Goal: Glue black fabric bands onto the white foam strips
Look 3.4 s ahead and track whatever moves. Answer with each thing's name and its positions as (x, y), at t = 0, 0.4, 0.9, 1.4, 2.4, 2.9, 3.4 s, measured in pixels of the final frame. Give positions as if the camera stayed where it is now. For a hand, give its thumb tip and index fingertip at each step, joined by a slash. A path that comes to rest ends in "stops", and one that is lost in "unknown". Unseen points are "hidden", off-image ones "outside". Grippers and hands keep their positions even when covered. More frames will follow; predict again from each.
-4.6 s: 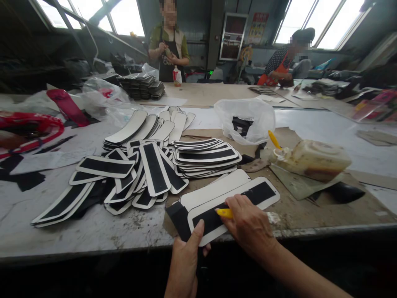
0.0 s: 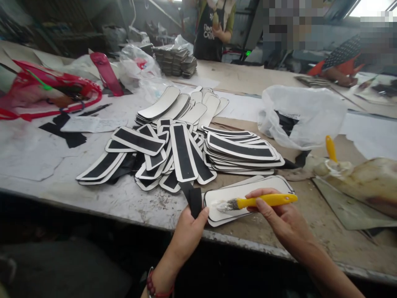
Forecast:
yellow-handled glue brush: (256, 202) (308, 198) (320, 201) (316, 227) (291, 241) (327, 234) (330, 213)
bunch of black fabric bands: (194, 201) (192, 201) (192, 201) (207, 208) (250, 226) (268, 261) (199, 205)
black fabric band: hidden hidden hidden hidden (263, 221) (300, 228) (307, 223)
right hand: (257, 200)/(251, 198) (303, 196)/(298, 192) (315, 204)/(309, 194) (300, 222)/(285, 229) (270, 232)/(272, 240) (311, 212)/(304, 218) (305, 202)/(302, 209)

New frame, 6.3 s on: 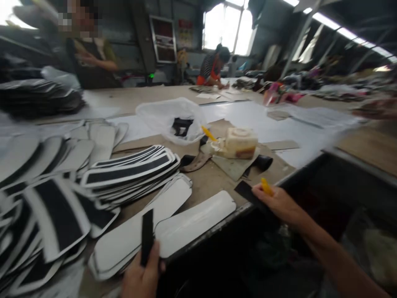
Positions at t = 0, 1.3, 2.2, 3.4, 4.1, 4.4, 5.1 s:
yellow-handled glue brush: (267, 189) (175, 222) (237, 195) (231, 196) (233, 197) (231, 196) (238, 192)
black fabric band: (259, 204) (190, 232) (200, 220) (198, 221) (203, 220) (199, 221) (198, 221)
right hand: (250, 190)/(250, 196) (171, 228)/(176, 231) (230, 201)/(233, 207) (227, 202)/(231, 205) (226, 204)/(229, 207) (226, 203)/(231, 207) (229, 195)/(237, 202)

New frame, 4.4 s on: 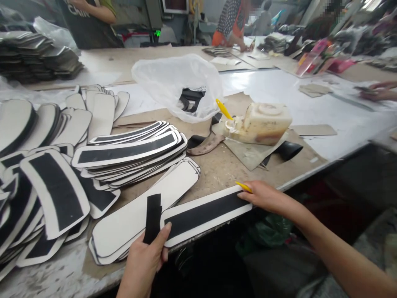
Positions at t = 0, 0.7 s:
yellow-handled glue brush: (246, 188) (255, 185)
right hand: (239, 195)/(244, 199) (244, 187)/(252, 195)

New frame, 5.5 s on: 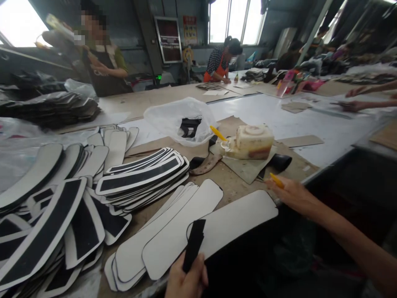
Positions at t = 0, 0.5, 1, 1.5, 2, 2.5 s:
yellow-handled glue brush: (278, 181) (288, 196) (234, 222) (259, 191) (257, 201) (240, 218)
bunch of black fabric bands: (194, 244) (195, 229) (191, 229) (193, 232) (192, 232) (191, 230)
white foam strip: (233, 222) (232, 211) (236, 209) (232, 216) (232, 215) (237, 211)
left hand: (208, 248)/(208, 281) (204, 231)/(216, 257) (201, 235)/(206, 259) (202, 234)/(206, 259) (200, 233)/(206, 258) (198, 232)/(205, 255)
right hand: (265, 180)/(276, 190) (290, 180)/(275, 187) (233, 213)/(233, 215) (254, 188)/(256, 189) (250, 198)/(250, 199) (232, 215)/(233, 216)

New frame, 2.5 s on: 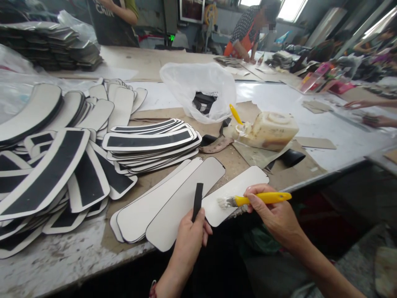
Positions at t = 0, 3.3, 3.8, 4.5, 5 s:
yellow-handled glue brush: (254, 199) hidden (304, 190) (282, 203) (220, 199)
black fabric band: hidden hidden (283, 197) (266, 213) (228, 214)

